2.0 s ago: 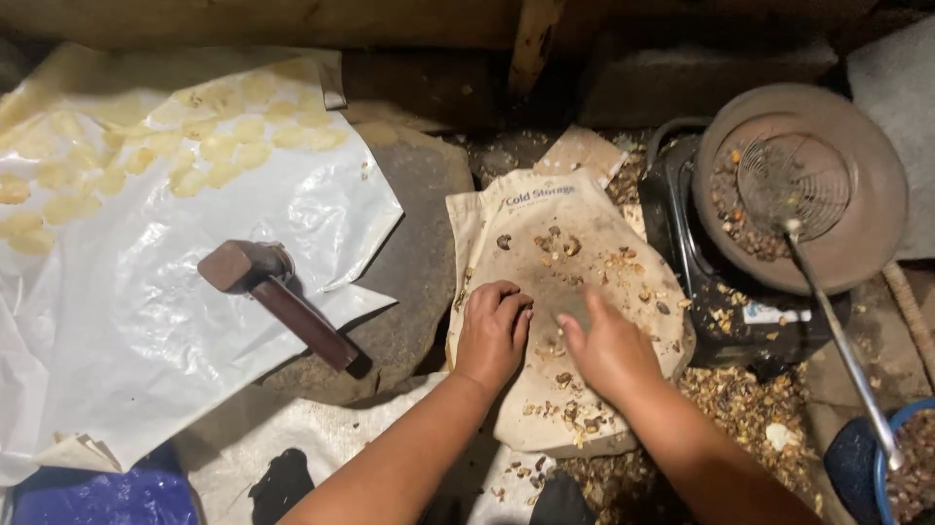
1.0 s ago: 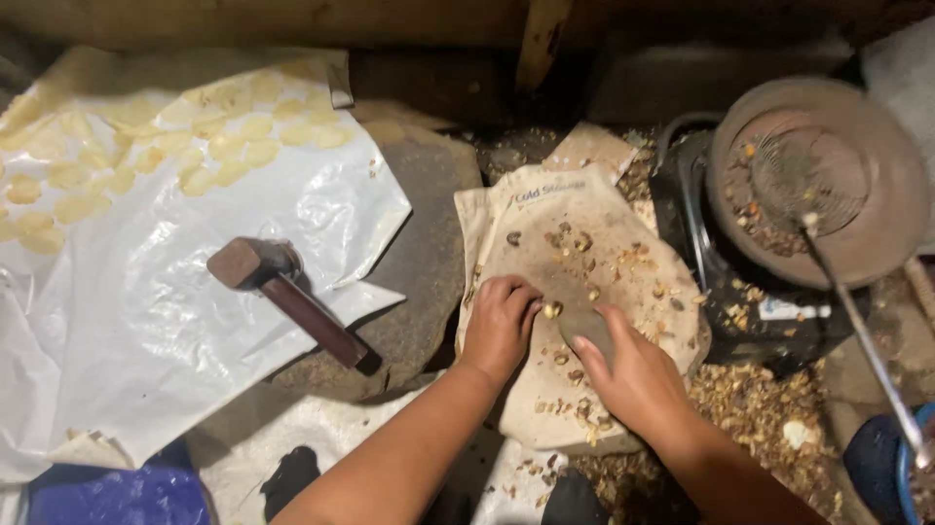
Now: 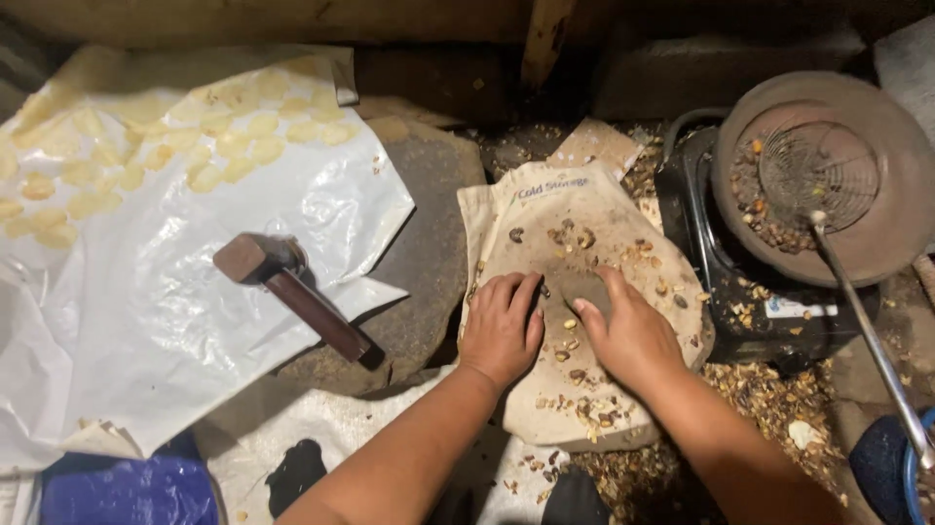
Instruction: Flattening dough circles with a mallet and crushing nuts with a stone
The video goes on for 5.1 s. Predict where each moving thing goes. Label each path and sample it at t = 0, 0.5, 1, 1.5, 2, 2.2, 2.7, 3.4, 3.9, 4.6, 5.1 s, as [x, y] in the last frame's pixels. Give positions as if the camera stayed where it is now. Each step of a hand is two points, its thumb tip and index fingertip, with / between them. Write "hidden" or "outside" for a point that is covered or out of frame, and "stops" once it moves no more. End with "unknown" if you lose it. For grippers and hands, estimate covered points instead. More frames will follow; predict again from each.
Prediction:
grey round stone: [587, 296] [586, 369] [593, 314] [568, 297] [573, 307] [575, 304] [595, 266] [580, 278] [570, 263] [558, 268] [579, 276]
left hand: [538, 313]/[537, 272] [537, 304]/[538, 287] [545, 316]/[543, 289] [538, 310]/[535, 303] [525, 321]/[529, 301] [533, 319]/[534, 309] [556, 288]/[549, 279] [551, 289]/[542, 279] [527, 292]/[527, 279] [516, 303]/[524, 286] [541, 291]/[530, 250]
right hand: [580, 304]/[594, 273] [585, 373]/[601, 346] [583, 332]/[592, 296] [573, 318]/[579, 287] [561, 324]/[574, 290] [564, 320]/[579, 292] [583, 286]/[598, 257] [578, 295]/[581, 260] [563, 274]/[579, 245] [555, 285]/[559, 252] [574, 293]/[585, 262]

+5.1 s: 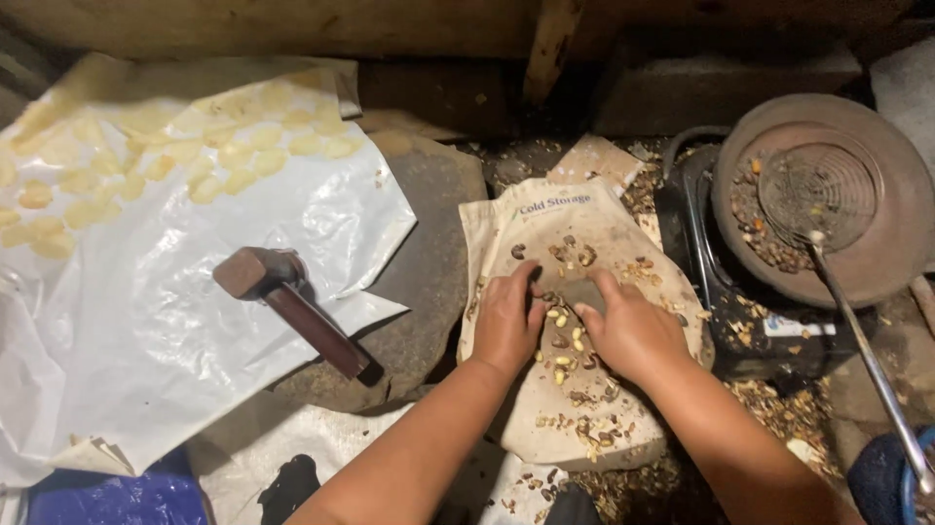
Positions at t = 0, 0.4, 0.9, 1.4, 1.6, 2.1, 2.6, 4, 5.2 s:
grey round stone: [583, 296] [561, 284] [577, 294] [567, 300] [563, 299] [546, 284] [604, 276] stops
handful of pale yellow nut kernels: hidden hidden hidden hidden hidden [553, 350] [553, 350] [546, 335] [588, 376]
left hand: [545, 310]/[534, 269] [516, 318]/[522, 299] [547, 313]/[538, 304] [517, 313]/[527, 287] [529, 314]/[523, 276] [517, 326]/[514, 285] [498, 337]/[517, 298] [523, 355]/[522, 346] [528, 333]/[534, 330]
right hand: [578, 313]/[588, 281] [561, 301]/[567, 268] [580, 316]/[588, 282] [561, 314]/[577, 280] [559, 322]/[566, 286] [548, 300]/[557, 269] [608, 312]/[595, 268] [557, 344]/[559, 329] [571, 388]/[566, 374]

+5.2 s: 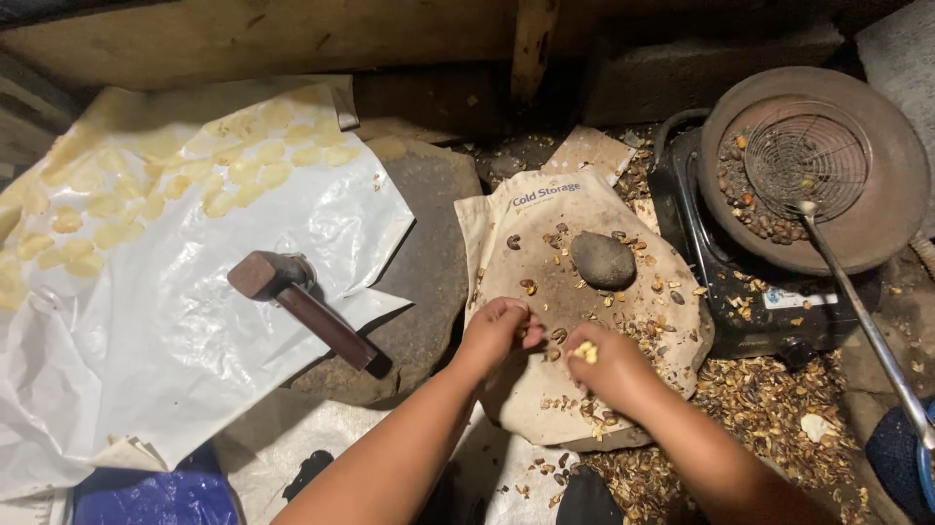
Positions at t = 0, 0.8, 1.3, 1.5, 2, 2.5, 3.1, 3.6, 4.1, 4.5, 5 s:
brown mallet: [298, 302] [298, 302] [298, 302] [298, 302] [288, 289] [344, 232] [302, 194] [277, 120] [295, 198] [158, 62] [108, 62]
handful of pale yellow nut kernels: [584, 351] [538, 335] [564, 348] [494, 231] hidden hidden hidden hidden hidden hidden hidden
left hand: [526, 315]/[532, 312] [525, 304]/[550, 307] [558, 321]/[584, 315] [503, 202]/[523, 211] [212, 236]/[218, 229] [267, 220]/[273, 209] [250, 215]/[255, 215] [285, 211]/[271, 201] [249, 239]/[253, 231] [258, 232]/[262, 218] [266, 234]/[272, 222]
right hand: [568, 365]/[564, 352] [618, 358]/[621, 344] [588, 359]/[592, 314] [651, 329]/[647, 309] [282, 309]/[301, 288] [336, 254]/[365, 247] [281, 210]/[323, 192] [260, 163]/[285, 146] [282, 208]/[319, 194] [165, 117]/[187, 113] [123, 111]/[120, 89]

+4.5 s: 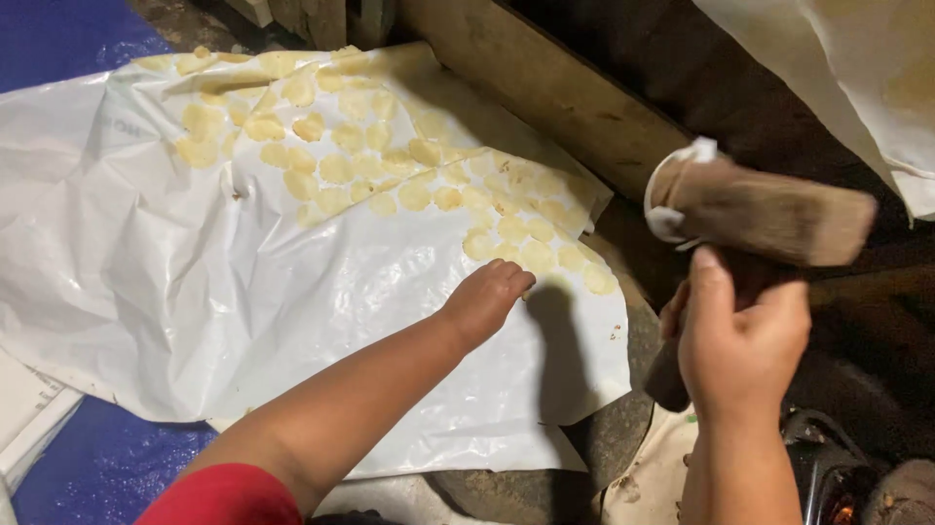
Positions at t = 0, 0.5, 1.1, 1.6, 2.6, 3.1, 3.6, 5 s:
brown mallet: [745, 233] [760, 234] [588, 290] [542, 306] [509, 291] [652, 231] [519, 262] [540, 207]
left hand: [512, 296]/[526, 290] [517, 304]/[530, 298] [494, 289]/[491, 284] [463, 290]/[465, 281] [444, 273]/[453, 271] [469, 278]/[471, 257] [420, 269]/[423, 264] [434, 273]/[441, 256]
right hand: [695, 265]/[713, 275] [720, 268]/[738, 252] [573, 299]/[585, 321] [529, 318]/[560, 318] [497, 301]/[525, 305] [579, 257]/[576, 272] [500, 279]/[531, 281] [512, 238]/[540, 253]

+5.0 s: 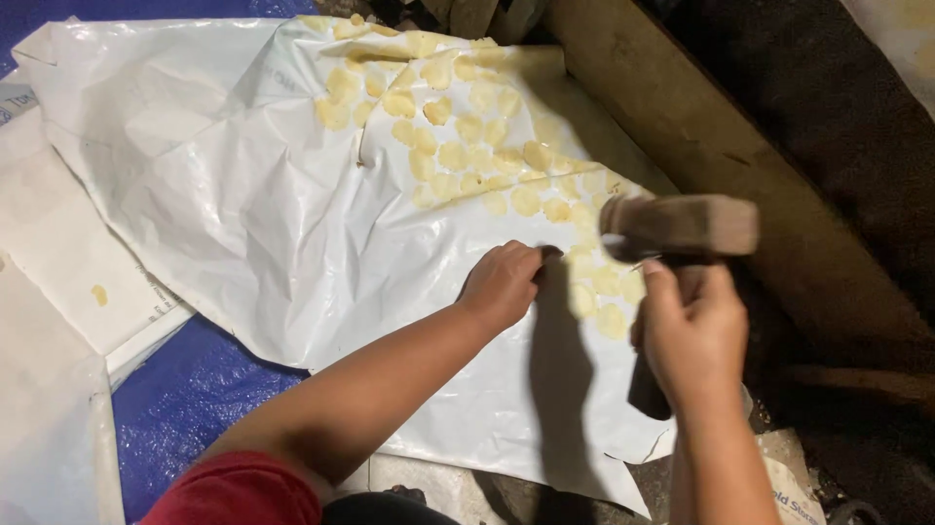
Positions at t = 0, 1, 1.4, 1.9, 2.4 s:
brown mallet: [679, 245] [768, 319] [585, 305] [540, 292] [687, 262]
left hand: [532, 279]/[542, 265] [534, 315]/[530, 298] [491, 283]/[511, 272] [459, 294]/[466, 281] [502, 282]/[504, 278]
right hand: [644, 270]/[665, 289] [687, 337]/[677, 349] [569, 328]/[594, 351] [523, 307]/[551, 316] [618, 292]/[634, 286]

